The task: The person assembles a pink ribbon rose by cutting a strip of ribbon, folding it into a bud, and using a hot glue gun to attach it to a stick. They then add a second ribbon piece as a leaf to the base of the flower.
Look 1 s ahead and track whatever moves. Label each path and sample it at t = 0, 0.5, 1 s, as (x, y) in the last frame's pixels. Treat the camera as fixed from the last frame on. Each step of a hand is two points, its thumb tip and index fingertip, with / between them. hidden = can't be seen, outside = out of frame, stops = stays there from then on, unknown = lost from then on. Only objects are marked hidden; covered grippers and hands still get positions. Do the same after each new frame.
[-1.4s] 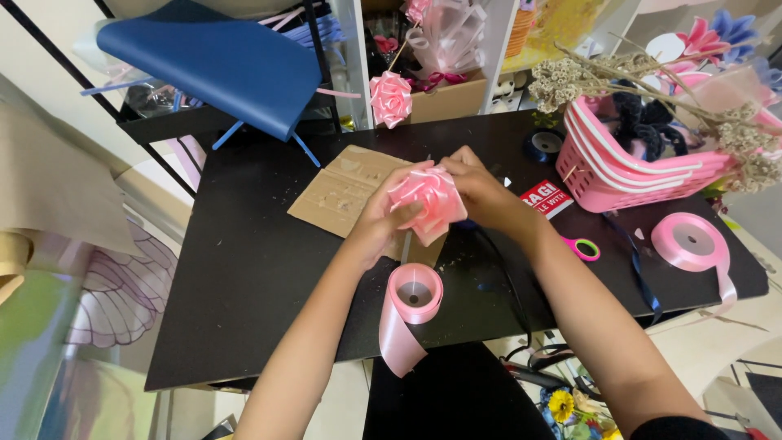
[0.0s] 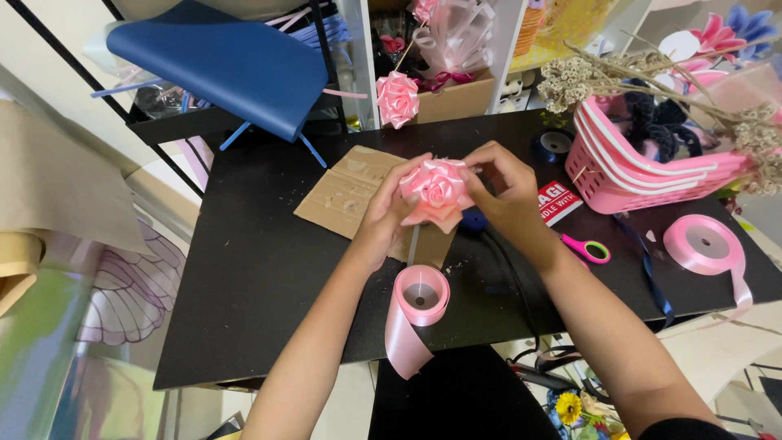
pink ribbon rose: (435, 192) (432, 187) (405, 162)
left hand: (417, 195)/(425, 157) (415, 188)/(420, 151) (390, 180)/(379, 142)
right hand: (458, 172)/(462, 167) (456, 177)/(467, 151) (465, 168)/(472, 139)

